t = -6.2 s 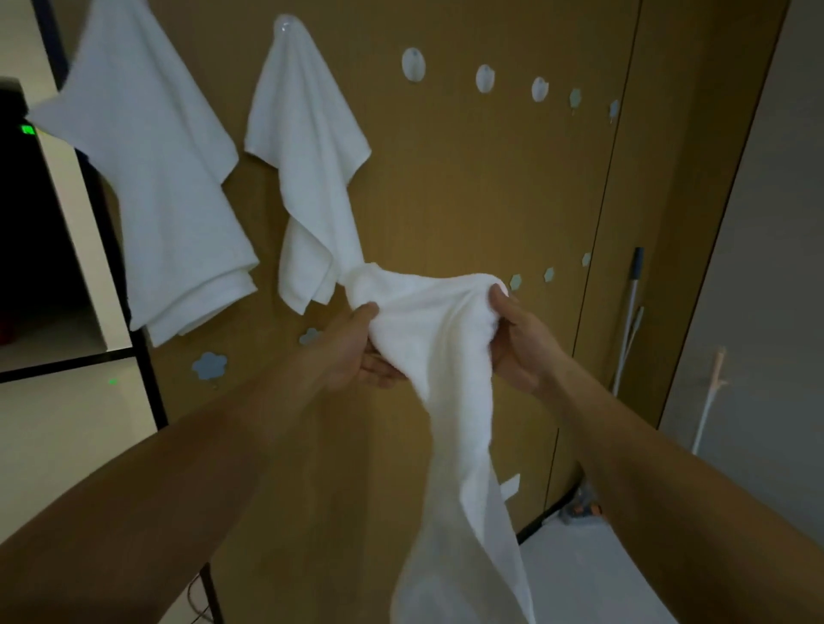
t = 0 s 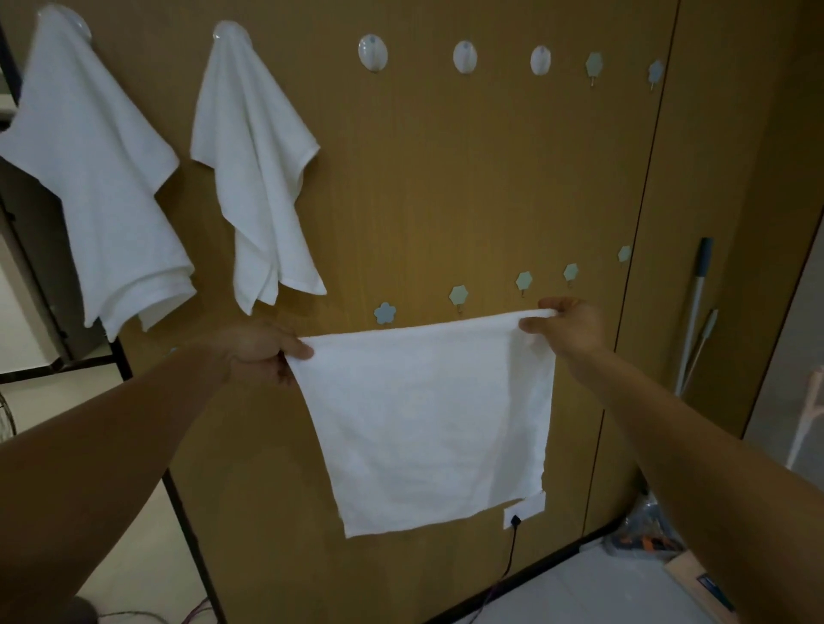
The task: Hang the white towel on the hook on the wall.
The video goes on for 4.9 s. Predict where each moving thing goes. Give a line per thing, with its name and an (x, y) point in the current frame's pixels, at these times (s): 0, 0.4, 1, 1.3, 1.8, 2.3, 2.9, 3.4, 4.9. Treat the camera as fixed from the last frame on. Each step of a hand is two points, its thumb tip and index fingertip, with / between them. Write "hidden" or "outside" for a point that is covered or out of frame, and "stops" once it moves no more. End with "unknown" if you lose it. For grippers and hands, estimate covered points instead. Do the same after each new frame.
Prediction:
white towel: (427, 418) (442, 442) (436, 384) (384, 368) (349, 309) (389, 205) (381, 177) (392, 178) (386, 182)
right hand: (520, 321)/(540, 302) (529, 338)/(541, 320) (526, 277)/(518, 266) (420, 275)/(431, 264) (401, 189)/(407, 195) (399, 61)/(407, 68) (389, 35)/(396, 37) (397, 52)/(396, 48) (388, 91)/(392, 100)

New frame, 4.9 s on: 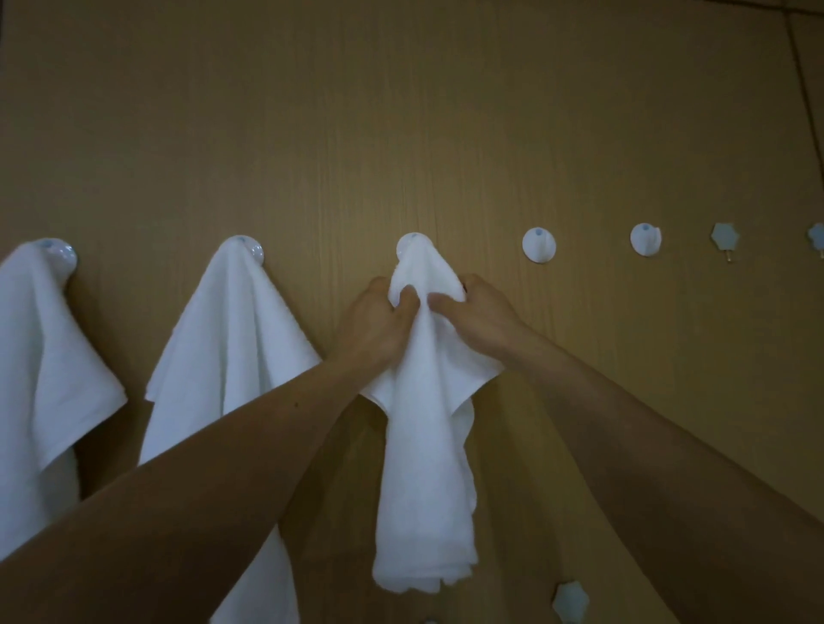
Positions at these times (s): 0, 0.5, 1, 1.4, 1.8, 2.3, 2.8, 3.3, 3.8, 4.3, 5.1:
white towel: (427, 418) (433, 407) (427, 390) stops
left hand: (410, 284)/(403, 292) (411, 325)/(383, 300) (410, 612)/(412, 517) outside unknown
right hand: (432, 292)/(439, 301) (458, 334)/(462, 339) outside/(540, 589) unknown

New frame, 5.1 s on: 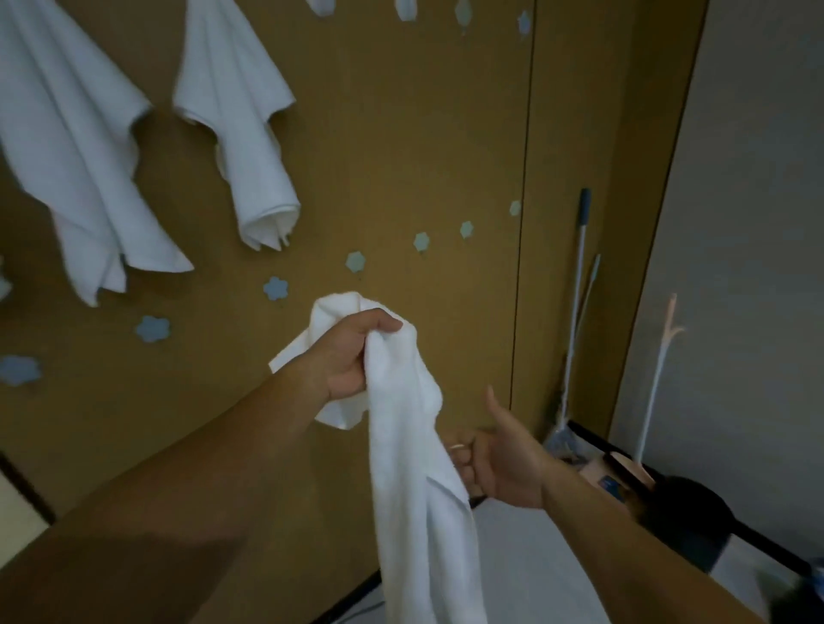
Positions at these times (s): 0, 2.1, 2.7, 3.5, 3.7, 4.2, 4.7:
white towel: (402, 431) (93, 501) (86, 498) (114, 487) (83, 492) (11, 545) (13, 562)
left hand: (399, 328)/(409, 338) outside outside outside outside outside outside
right hand: (483, 387)/(431, 451) (218, 351)/(228, 353) (204, 341)/(209, 340) (201, 350)/(218, 346) (183, 342)/(202, 349) (73, 376)/(69, 377) (32, 427)/(56, 422)

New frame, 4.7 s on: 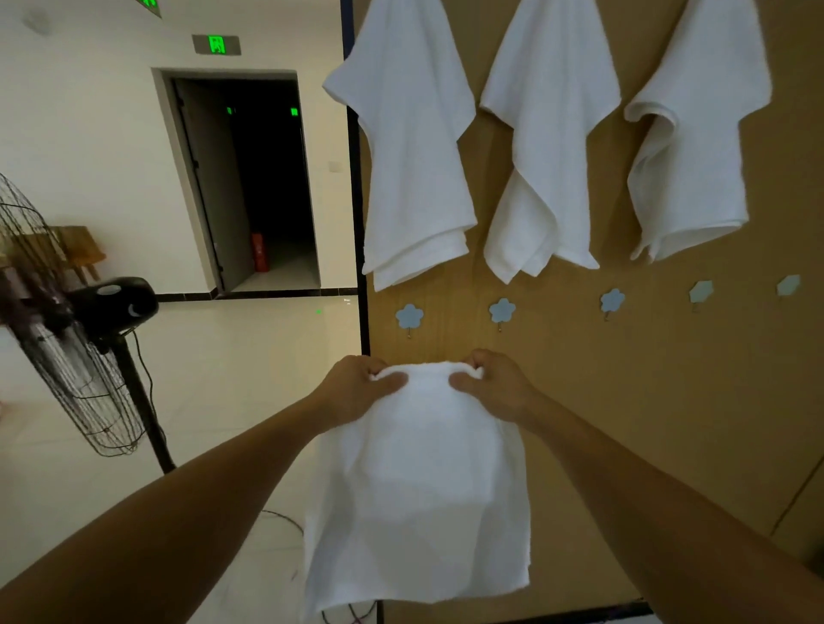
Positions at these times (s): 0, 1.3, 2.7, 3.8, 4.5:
white towel: (421, 486) (413, 412) (408, 419) stops
left hand: (404, 374)/(390, 395) (408, 358)/(389, 367) (390, 436)/(382, 413) (420, 381)/(405, 357) (417, 403)/(390, 378)
right hand: (450, 377)/(469, 379) (417, 341)/(438, 354) (425, 427)/(426, 404) (428, 382)/(425, 370) (418, 414)/(430, 390)

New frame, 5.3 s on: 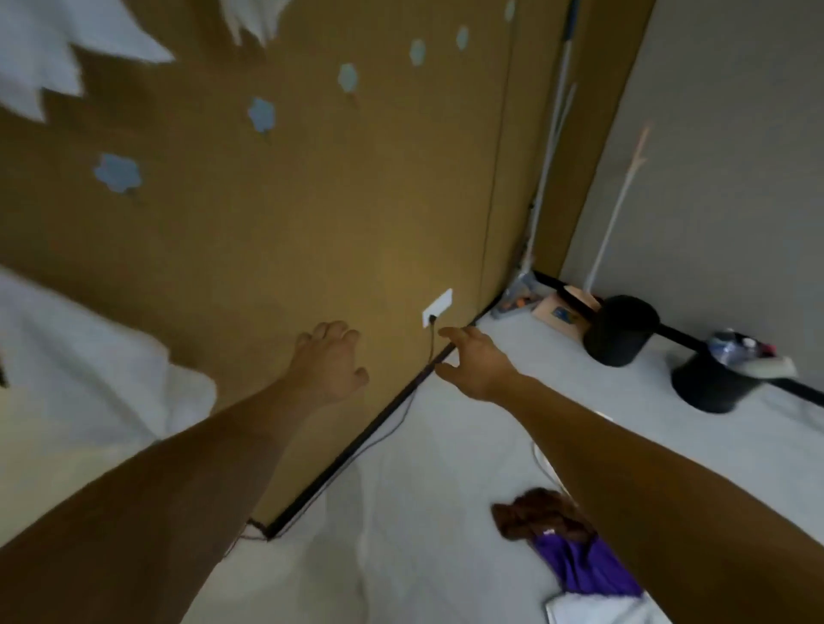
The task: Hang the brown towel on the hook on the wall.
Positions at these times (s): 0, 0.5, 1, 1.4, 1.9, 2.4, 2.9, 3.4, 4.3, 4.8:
brown towel: (538, 516) (538, 516) (538, 516) (538, 516) (541, 504) (558, 371) (535, 265) (428, 285) (310, 298) (287, 307)
left hand: (367, 369)/(357, 331) (597, 417)/(591, 383) (567, 423)/(565, 410) (533, 464)/(531, 453) (517, 480)/(515, 465) (555, 361)/(552, 356) (525, 219)/(528, 199) (422, 227)/(430, 226) (207, 112)/(259, 119) (42, 136)/(110, 159)
right hand: (436, 367)/(443, 330) (675, 444)/(677, 423) (629, 452)/(634, 447) (578, 487)/(575, 486) (549, 492)/(550, 498) (576, 338)/(570, 345) (577, 234)/(587, 230) (490, 164)/(495, 160) (369, 193)/(359, 293) (306, 61)/(312, 66)

